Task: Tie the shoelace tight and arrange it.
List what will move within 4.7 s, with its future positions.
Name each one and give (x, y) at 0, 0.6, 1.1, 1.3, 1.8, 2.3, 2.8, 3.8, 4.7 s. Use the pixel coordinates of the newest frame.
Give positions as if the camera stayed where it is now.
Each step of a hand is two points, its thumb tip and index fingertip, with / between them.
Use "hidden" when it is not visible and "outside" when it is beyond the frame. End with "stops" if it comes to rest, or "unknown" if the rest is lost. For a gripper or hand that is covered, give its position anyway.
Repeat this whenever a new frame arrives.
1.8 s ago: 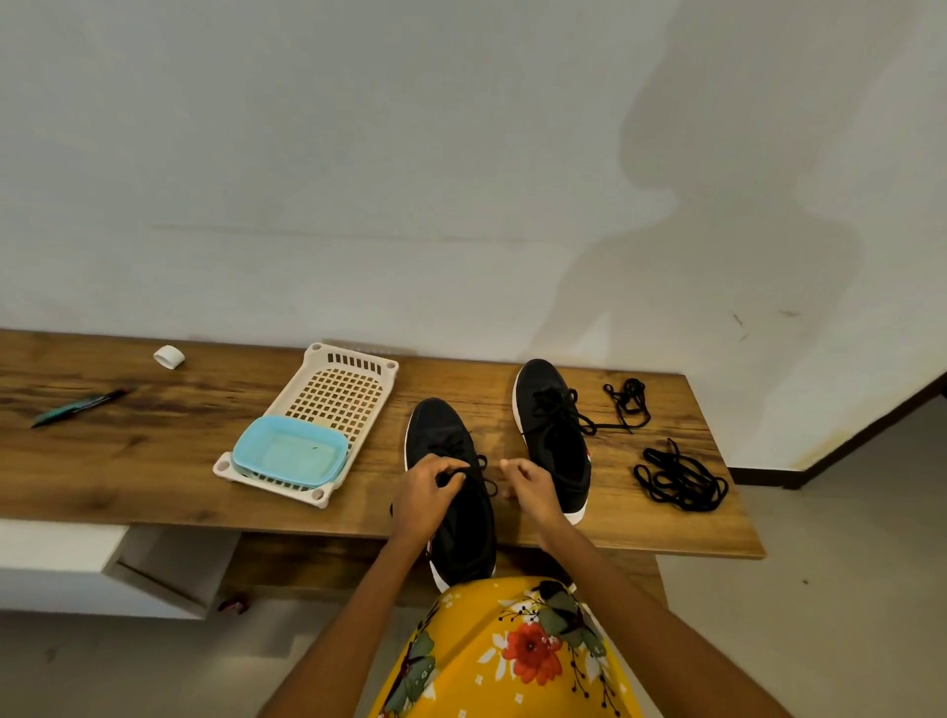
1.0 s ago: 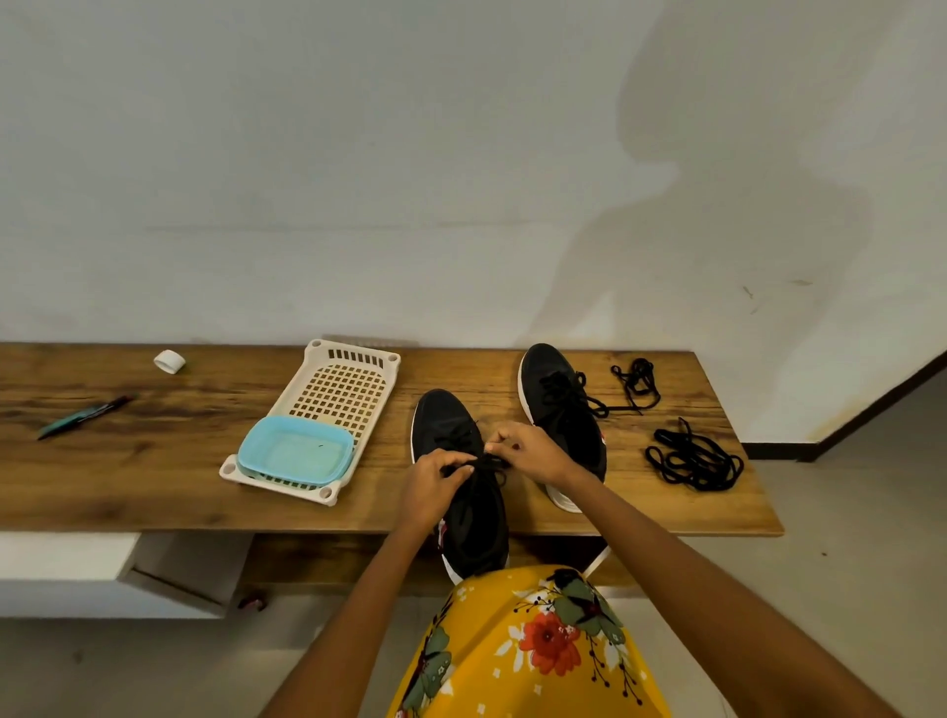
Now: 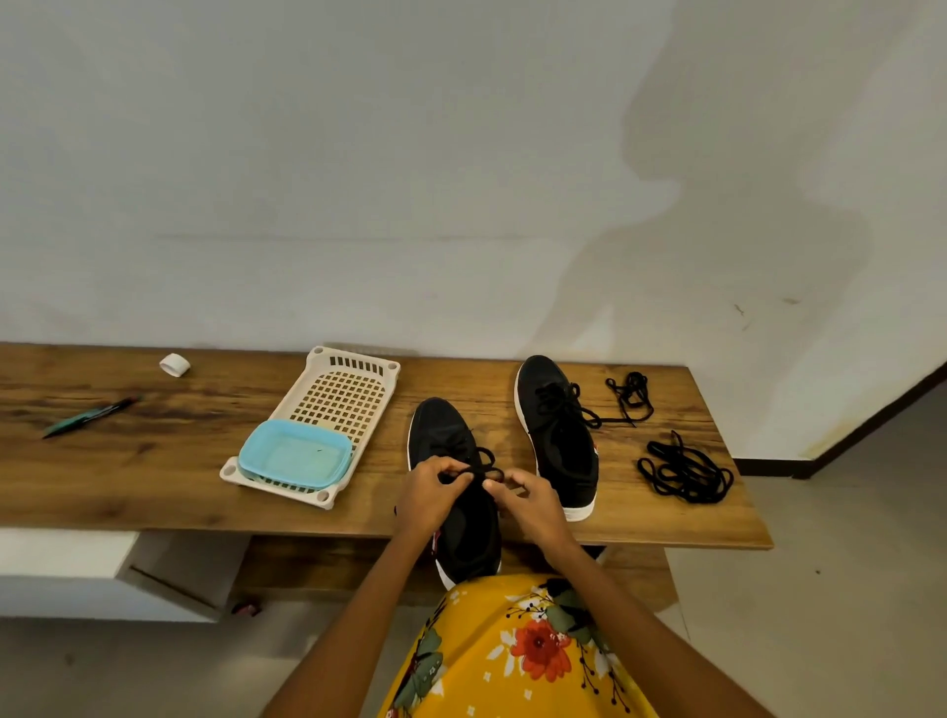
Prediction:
left hand: (470, 473)/(468, 466) (468, 475)/(468, 474) (359, 375)/(381, 384) (341, 384)/(363, 399) (463, 467)/(466, 454) (461, 469)/(459, 469) (453, 458)/(458, 458) (438, 498)/(428, 503) (428, 473)/(437, 482)
right hand: (483, 482)/(482, 487) (462, 495)/(453, 452) (471, 470)/(467, 462) (470, 468)/(468, 461) (473, 471)/(467, 467) (466, 470)/(468, 466) (465, 463)/(472, 460) (451, 464)/(452, 454) (453, 468)/(454, 462)

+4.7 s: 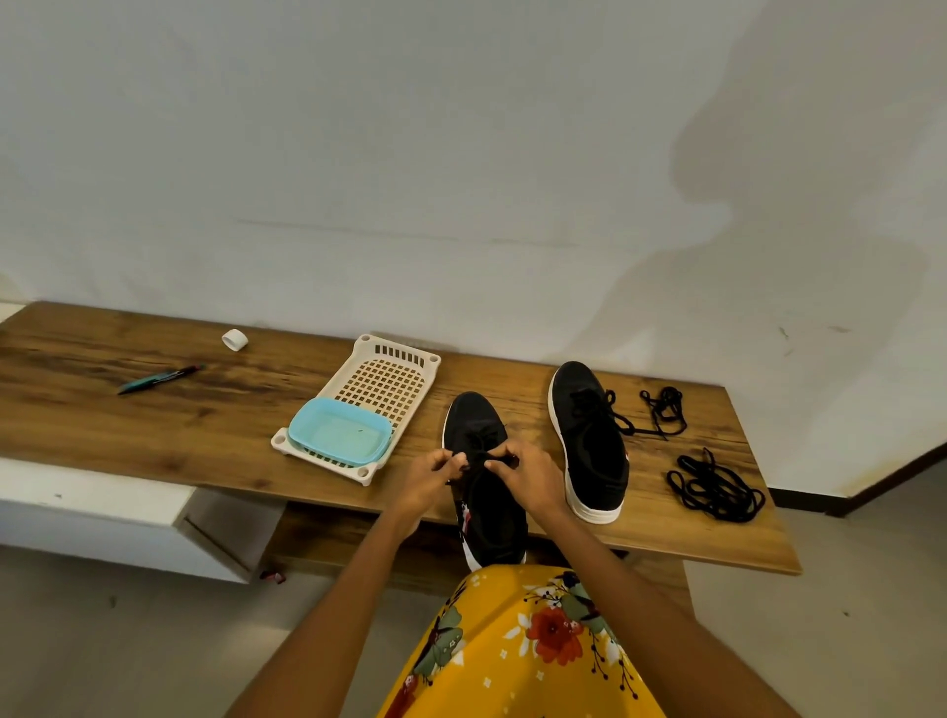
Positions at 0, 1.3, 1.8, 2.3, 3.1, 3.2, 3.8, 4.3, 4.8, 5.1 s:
black sneaker with white sole: (484, 481) (486, 478) (486, 480) (484, 481) (483, 483) (485, 483) (524, 440) (529, 443) (527, 423) (526, 421)
left hand: (465, 459)/(472, 469) (468, 433)/(458, 417) (475, 455)/(472, 454) (455, 465)/(455, 474) (494, 495)/(467, 483) (481, 513)/(467, 479) (508, 452)/(495, 429) (541, 493)/(520, 455) (542, 497)/(525, 471) (541, 498)/(530, 480)
right hand: (488, 458)/(489, 452) (486, 465)/(482, 448) (499, 464)/(497, 473) (520, 465)/(523, 481) (490, 503)/(510, 502) (510, 510)/(517, 504) (547, 456)/(550, 458) (606, 476)/(603, 455) (588, 504)/(615, 449) (589, 492)/(597, 476)

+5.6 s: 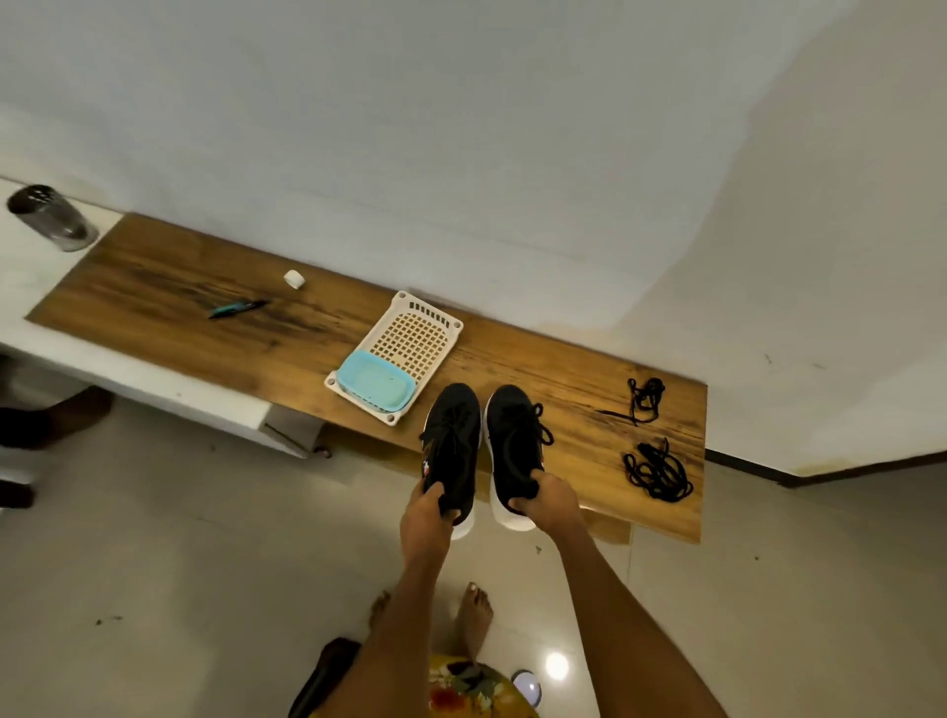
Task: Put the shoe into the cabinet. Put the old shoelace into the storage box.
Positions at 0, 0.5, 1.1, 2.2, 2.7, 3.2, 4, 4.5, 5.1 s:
black sneaker with white sole: (451, 452) (331, 542) (377, 487) (414, 452) stops
black sneaker with white sole: (515, 452) (404, 538) (424, 488) (444, 461) stops
small red wrapper: (323, 450) (323, 450) (323, 450) (323, 450) (323, 450) (323, 450) (317, 457) (321, 481) (386, 346)
left hand: (452, 512)/(444, 491) (327, 593)/(320, 555) (369, 529)/(367, 512) (409, 458)/(409, 448) (396, 476)/(390, 454) (325, 494)/(327, 489) (315, 491)/(307, 486) (306, 486)/(303, 478) (356, 346)/(356, 346)
right hand: (511, 502)/(525, 488) (383, 592)/(411, 559) (408, 524)/(423, 512) (443, 469)/(453, 463) (429, 486)/(430, 469) (338, 491)/(333, 488) (321, 460)/(322, 454) (316, 484)/(318, 477) (382, 347)/(386, 339)

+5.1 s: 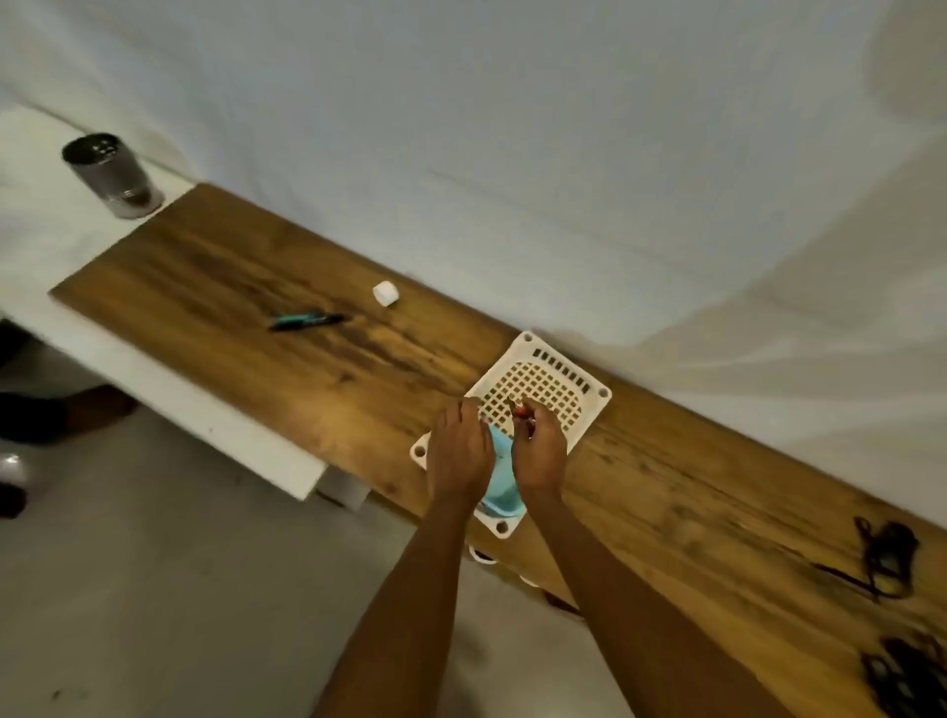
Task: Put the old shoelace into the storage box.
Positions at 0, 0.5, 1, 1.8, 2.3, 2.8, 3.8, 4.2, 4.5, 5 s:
small red wrapper: (522, 419) (491, 412) (501, 413) hidden hidden hidden hidden hidden hidden hidden
round lavender lid: outside outside outside outside outside outside outside outside (718, 628) (509, 392)
dark brown wrapper: hidden hidden outside outside outside outside outside outside (802, 639) (553, 405)
left hand: (482, 413)/(476, 409) (474, 408)/(465, 401) (552, 484)/(556, 476) outside outside outside outside outside (785, 709)/(730, 617) (522, 411)/(515, 360)
right hand: (514, 418)/(518, 405) (494, 417)/(490, 410) (577, 484)/(579, 479) outside outside outside outside outside (830, 670)/(818, 667) (568, 402)/(571, 402)

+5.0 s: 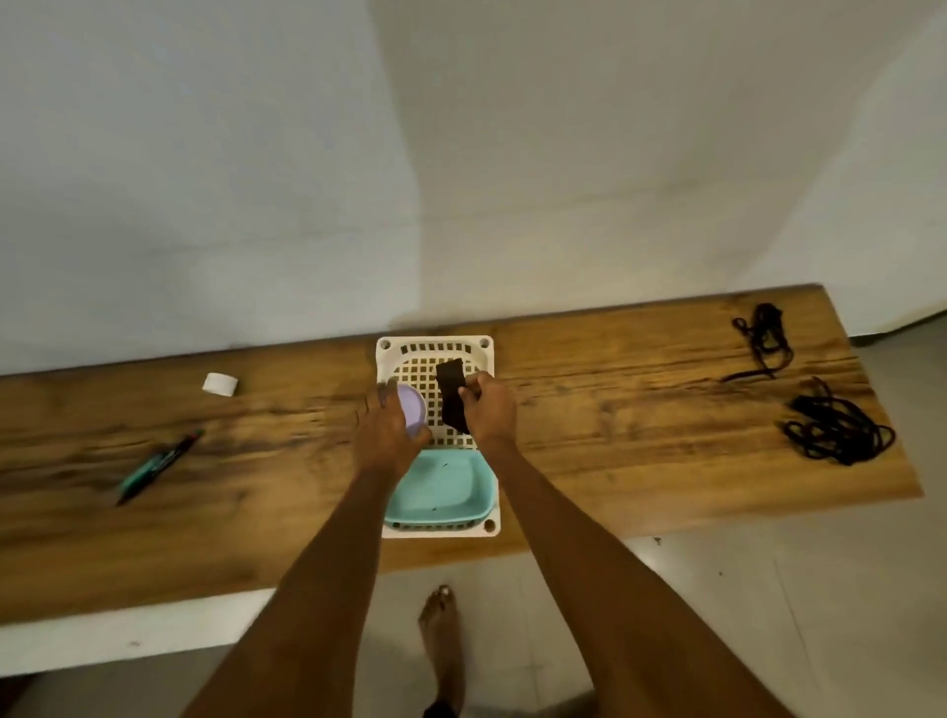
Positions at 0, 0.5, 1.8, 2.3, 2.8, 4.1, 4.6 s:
teal bottle cap: outside outside outside outside outside outside (745, 501)
small white and red packet: hidden hidden hidden hidden outside outside (800, 514)
left hand: (428, 424)/(391, 379) (436, 412)/(416, 371) outside outside outside outside (782, 521)/(748, 489)
right hand: (463, 388)/(466, 382) (474, 393)/(476, 388) outside unknown

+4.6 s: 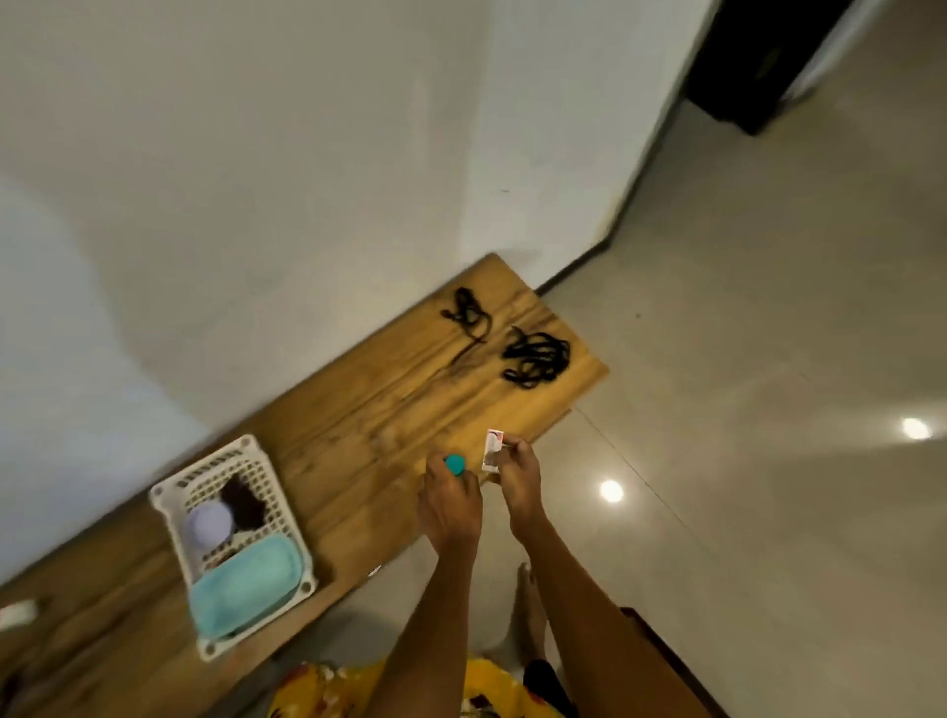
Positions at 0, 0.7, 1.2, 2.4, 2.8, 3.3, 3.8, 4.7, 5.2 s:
teal bottle cap: (454, 463) (216, 510) (196, 497) (199, 493) (199, 493) (199, 493) (199, 493) hidden hidden
small white and red packet: (493, 450) (265, 474) (253, 480) (259, 489) (259, 489) (259, 489) (259, 489) hidden hidden
loose black shoelace: (536, 357) (536, 357) (536, 357) (536, 357) (536, 357) (534, 360) (519, 354) outside outside
left hand: (467, 469)/(444, 457) (217, 516)/(195, 511) (192, 504)/(172, 497) (300, 472)/(299, 466) (476, 404)/(473, 394) (512, 369)/(509, 364) (484, 344)/(487, 342) outside outside
right hand: (494, 455)/(492, 440) (250, 483)/(259, 472) (241, 479)/(249, 461) (320, 464)/(324, 455) (501, 394)/(498, 384) (553, 353)/(562, 347) (511, 317)/(512, 325) outside outside

